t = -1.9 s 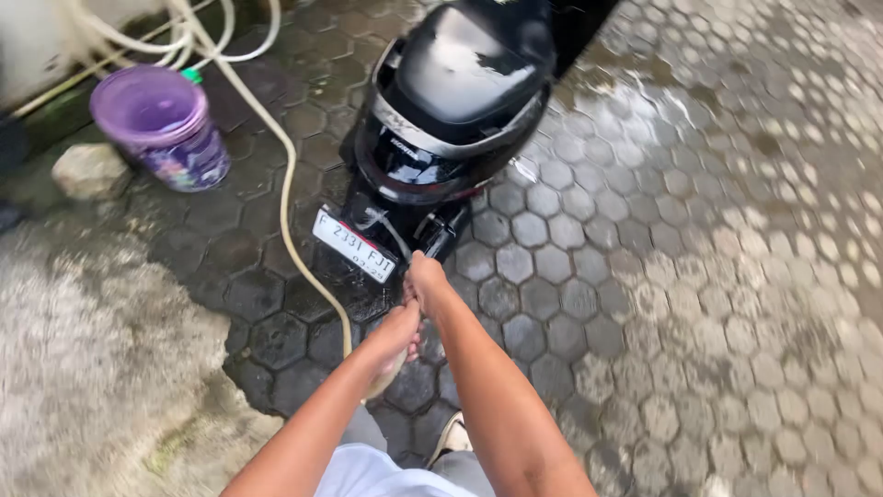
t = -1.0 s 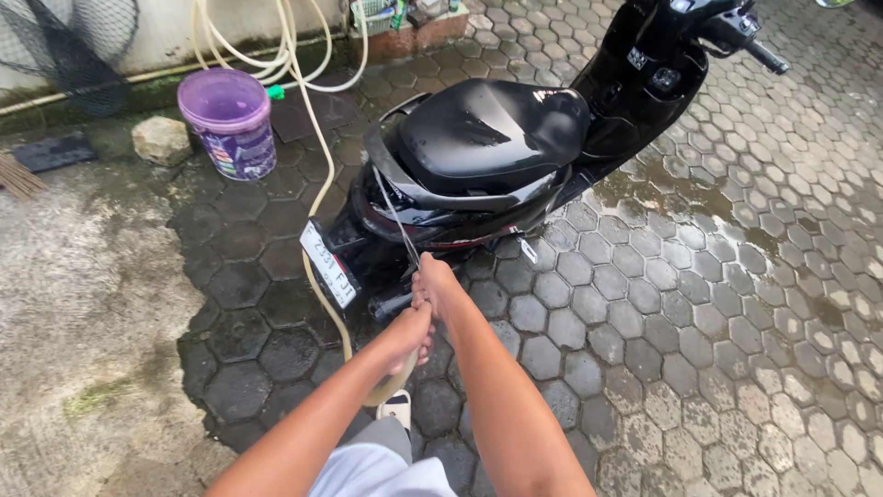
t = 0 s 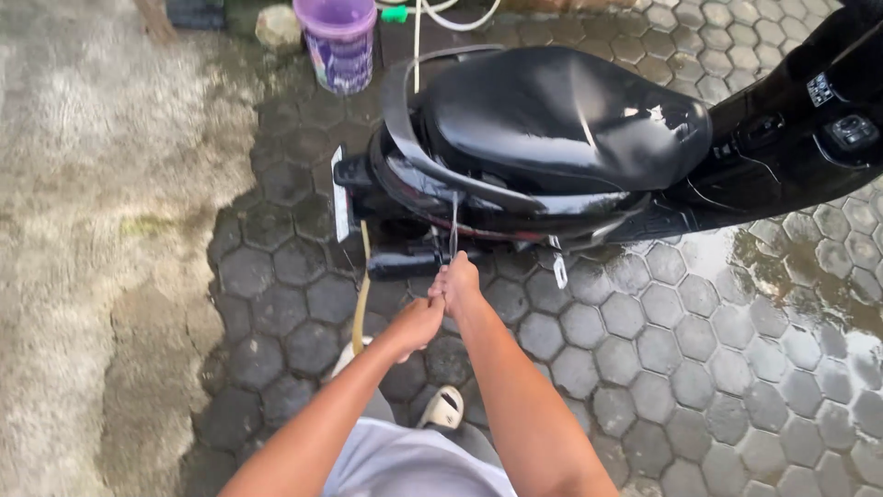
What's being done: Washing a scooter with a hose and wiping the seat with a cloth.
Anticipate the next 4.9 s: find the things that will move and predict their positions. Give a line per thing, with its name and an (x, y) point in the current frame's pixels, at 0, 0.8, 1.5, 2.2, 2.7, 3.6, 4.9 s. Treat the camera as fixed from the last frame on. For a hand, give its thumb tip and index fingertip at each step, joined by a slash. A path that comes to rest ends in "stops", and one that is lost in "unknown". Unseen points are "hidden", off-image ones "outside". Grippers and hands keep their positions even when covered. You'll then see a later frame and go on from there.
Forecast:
beige garden hose: (362, 304) (399, 424) outside outside outside (434, 394) (420, 398)
left hand: (439, 293)/(435, 326) (444, 418)/(451, 450) outside outside outside (455, 402)/(469, 425) (473, 394)/(480, 415)
right hand: (457, 254)/(448, 268) (434, 353)/(434, 371) outside (494, 470)/(496, 488) (502, 438)/(506, 454) (444, 352)/(444, 369) (482, 337)/(474, 358)

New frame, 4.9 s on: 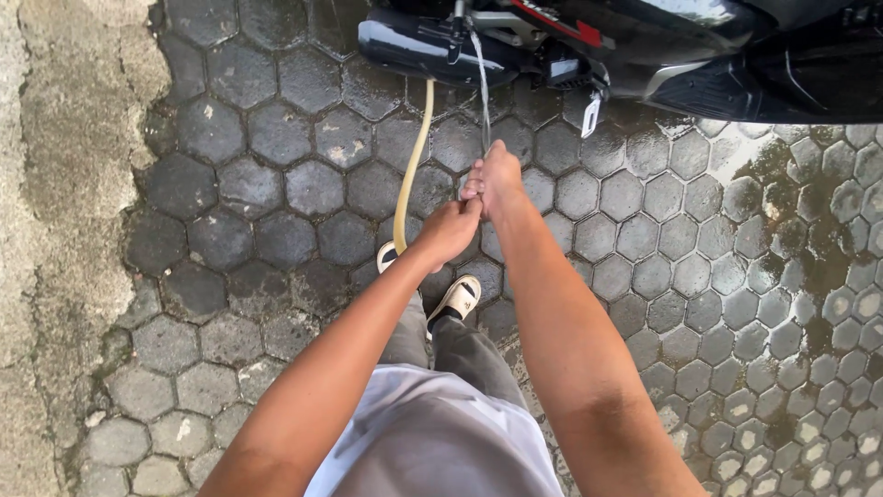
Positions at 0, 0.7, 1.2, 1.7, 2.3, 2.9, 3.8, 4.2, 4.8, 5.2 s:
beige garden hose: (406, 191) (418, 202) (446, 203) (444, 200) (482, 240) (502, 265) (468, 240) (482, 229) (489, 251) (480, 243)
left hand: (474, 199)/(472, 228) (514, 218)/(498, 250) (527, 222)/(511, 254) (496, 228)/(494, 259) (583, 272)/(560, 286) (600, 299)/(576, 306) (564, 278)/(542, 289) (548, 229)/(544, 242) (537, 207)/(533, 217) (515, 205)/(511, 216)
right hand: (499, 143)/(484, 164) (540, 169)/(521, 185) (546, 171)/(533, 188) (500, 171)/(488, 192) (601, 217)/(585, 232) (606, 243)/(596, 255) (590, 239)/(574, 250) (579, 188)/(561, 201) (567, 165)/(552, 179) (534, 160)/(525, 175)

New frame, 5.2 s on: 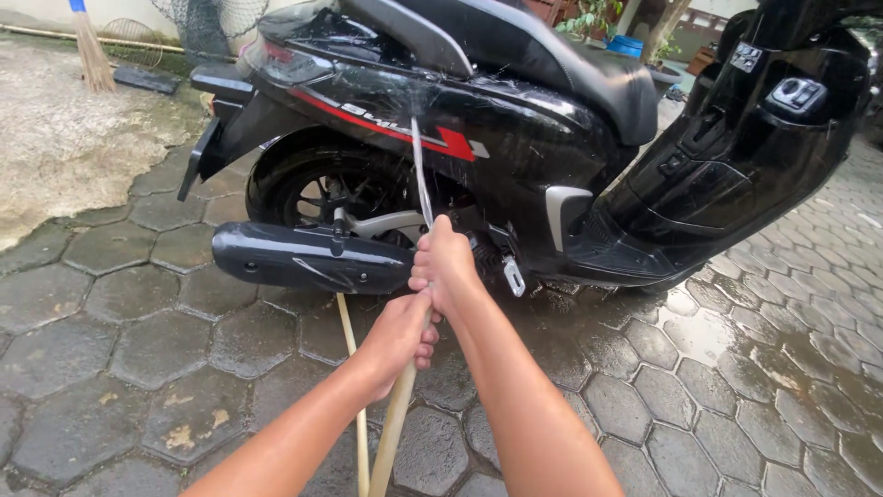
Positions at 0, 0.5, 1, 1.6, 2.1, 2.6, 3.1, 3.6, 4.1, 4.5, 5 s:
beige garden hose: (395, 411) (339, 445) (313, 489) outside outside outside outside outside stops
left hand: (430, 292)/(433, 319) (380, 341)/(383, 363) (362, 384)/(363, 409) (389, 386)/(392, 413) (377, 395)/(380, 423) (366, 400)/(372, 431) (369, 406)/(370, 434) (406, 400)/(403, 434) (409, 389)/(402, 429) (398, 389)/(396, 424) (391, 395)/(394, 421)
right hand: (435, 225)/(430, 245) (408, 280)/(397, 300) (382, 325)/(379, 339) (409, 322)/(401, 337) (387, 321)/(380, 343) (376, 329)/(373, 349) (381, 335)/(377, 354) (426, 341)/(421, 353) (432, 328)/(427, 338) (423, 326)/(416, 339) (413, 327)/(408, 340)

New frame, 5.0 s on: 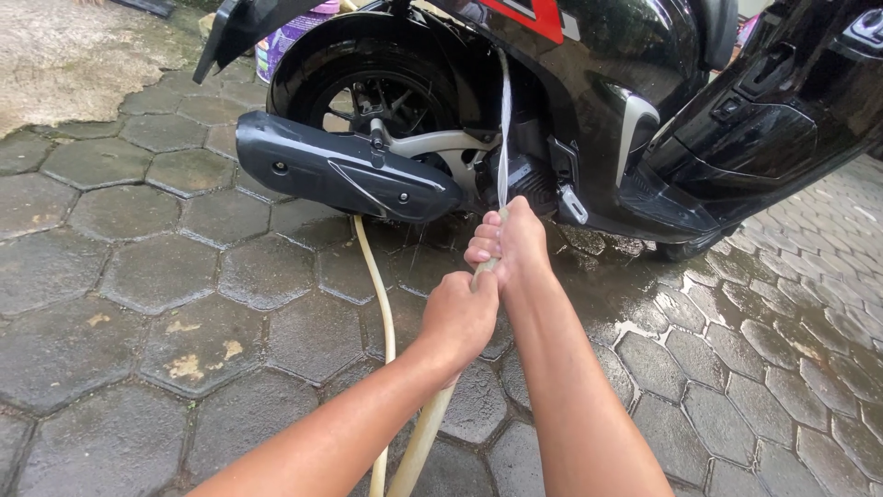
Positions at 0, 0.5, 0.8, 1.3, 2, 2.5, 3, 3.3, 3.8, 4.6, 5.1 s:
beige garden hose: (426, 428) (423, 444) (426, 442) (453, 438) (413, 441) (410, 444) (444, 448) (470, 435) (519, 408) (601, 433) (649, 263)
left hand: (489, 273)/(485, 311) (475, 306)/(476, 353) (481, 309)/(480, 348) (489, 303)/(495, 340) (446, 308)/(447, 338) (439, 313)/(447, 347) (475, 336)/(479, 364) (496, 333)/(502, 360) (539, 326)/(544, 345) (646, 349)/(644, 377) (855, 259)/(782, 287)
right hand: (503, 208)/(500, 219) (488, 256)/(484, 264) (496, 258)/(489, 265) (492, 229)/(490, 247) (465, 234)/(454, 254) (452, 243)/(440, 264) (484, 289)/(479, 299) (513, 286)/(506, 296) (545, 281)/(539, 291) (652, 289)/(636, 296) (802, 287)/(795, 294)

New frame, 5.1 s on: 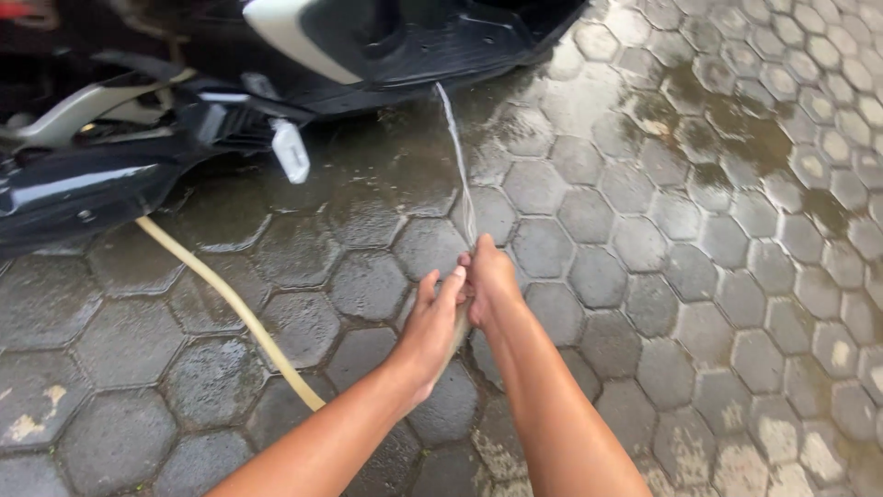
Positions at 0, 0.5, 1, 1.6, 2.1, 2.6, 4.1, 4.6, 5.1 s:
beige garden hose: (262, 338) (412, 259) (444, 205) (444, 179) (454, 150) (447, 139) (433, 110) (434, 140) (429, 141)
left hand: (456, 274)/(439, 271) (603, 208)/(588, 218) (596, 153)/(578, 164) (602, 115)/(571, 139) (598, 73)/(564, 103) (539, 80)/(528, 102) (527, 54)/(506, 71) (556, 54)/(540, 89) (597, 14)/(562, 54)
right hand: (484, 239)/(468, 257) (600, 205)/(579, 225) (572, 173)/(554, 192) (577, 134)/(573, 151) (569, 97)/(569, 112) (507, 104)/(509, 121) (495, 81)/(501, 101) (529, 89)/(530, 105) (552, 58)/(557, 77)

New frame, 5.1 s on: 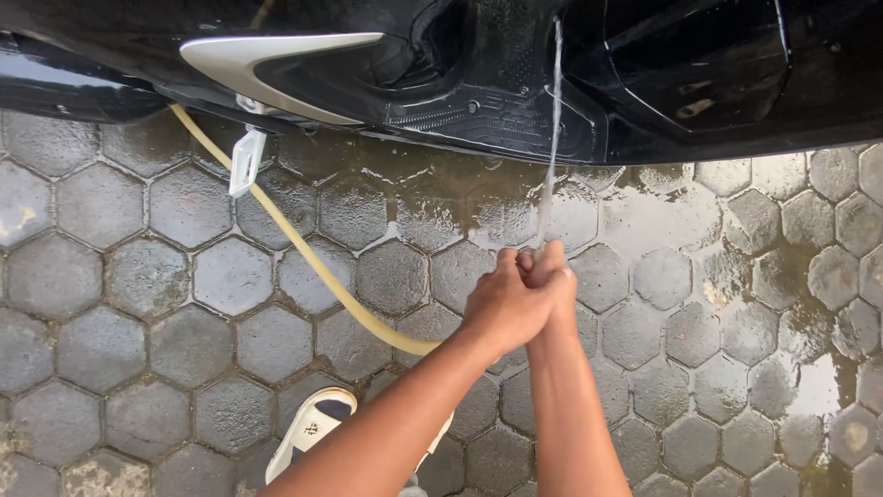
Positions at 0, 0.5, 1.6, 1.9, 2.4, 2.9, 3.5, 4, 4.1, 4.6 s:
beige garden hose: (324, 273) (315, 292) (338, 274) (347, 276) (370, 284) (315, 328) (36, 379) outside outside outside
left hand: (564, 276)/(523, 271) (532, 294)/(490, 286) (543, 288)/(510, 262) (524, 282)/(495, 265) (568, 365)/(542, 315) (564, 396)/(523, 345) outside/(432, 454) unknown
right hand: (549, 239)/(534, 267) (520, 258)/(506, 287) (538, 250)/(516, 274) (514, 247)/(497, 274) (570, 318)/(546, 333) (557, 339)/(532, 359) (498, 400)/(453, 426) outside outside (436, 437)/outside

